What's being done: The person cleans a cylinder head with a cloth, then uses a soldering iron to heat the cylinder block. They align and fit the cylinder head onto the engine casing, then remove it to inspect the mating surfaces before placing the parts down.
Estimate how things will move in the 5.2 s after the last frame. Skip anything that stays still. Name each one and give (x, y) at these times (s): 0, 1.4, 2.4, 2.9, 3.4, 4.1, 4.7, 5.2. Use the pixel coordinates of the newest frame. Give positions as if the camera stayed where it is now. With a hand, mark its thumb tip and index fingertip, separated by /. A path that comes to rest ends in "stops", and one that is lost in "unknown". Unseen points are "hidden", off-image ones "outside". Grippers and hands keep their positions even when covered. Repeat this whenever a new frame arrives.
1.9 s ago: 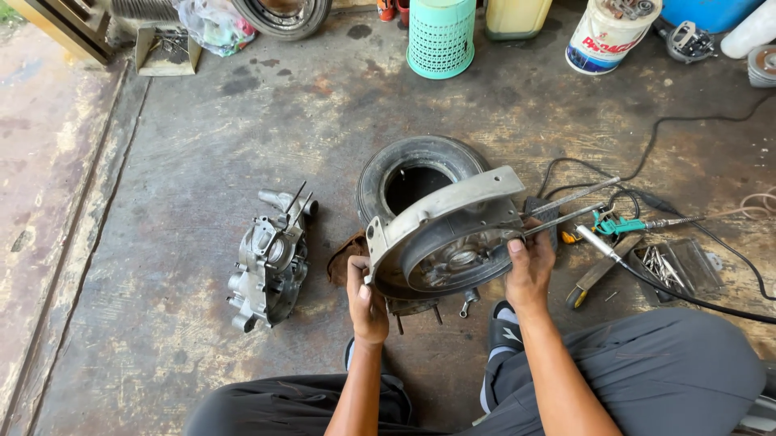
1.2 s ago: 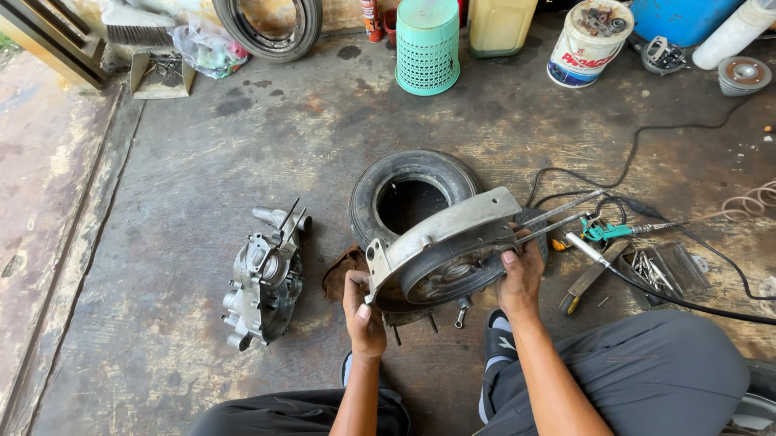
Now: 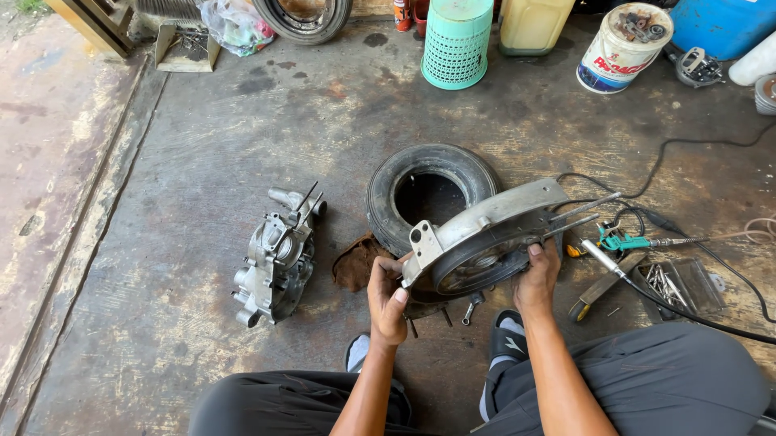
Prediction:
large round engine casing half with long studs: (473, 252) (460, 268) (457, 252) (460, 251) (450, 249) (421, 235) (426, 235) (437, 225)
left hand: (404, 294)/(405, 274) (409, 293)/(406, 269) (407, 271)/(404, 259) (399, 248)/(405, 264) (381, 241)/(395, 257) (347, 235)/(364, 237) (359, 227)/(375, 234) (393, 226)/(390, 227)
right hand: (534, 242)/(533, 227) (549, 224)/(525, 222) (560, 200)/(533, 183) (517, 195)/(514, 169) (508, 232)/(515, 218) (477, 229)/(490, 212) (476, 230)/(483, 219) (487, 217)/(492, 213)

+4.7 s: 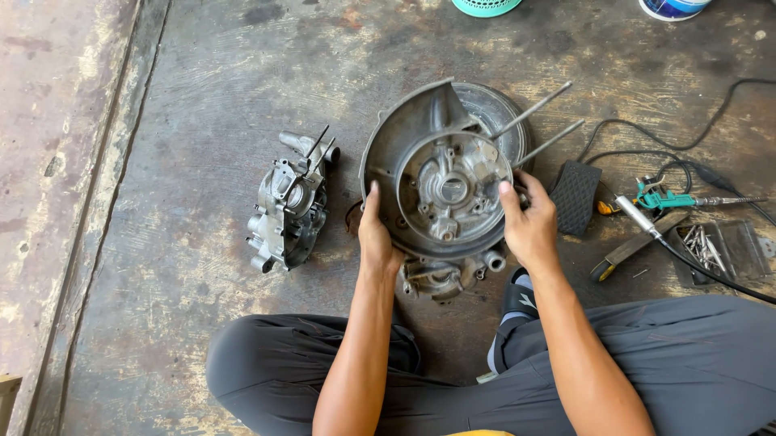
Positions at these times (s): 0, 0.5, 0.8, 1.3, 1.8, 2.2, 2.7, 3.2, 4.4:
large round engine casing half with long studs: (446, 190) (459, 179) stops
left hand: (373, 180)/(391, 187) (410, 179)/(408, 180) (414, 178)/(412, 181) (417, 183)/(412, 185) (408, 183)/(408, 185) (411, 188)/(410, 188) stops
right hand: (501, 185)/(510, 173) (515, 171)/(521, 166) (514, 172)/(521, 169) (515, 176)/(522, 172) (515, 179)/(522, 170) stops

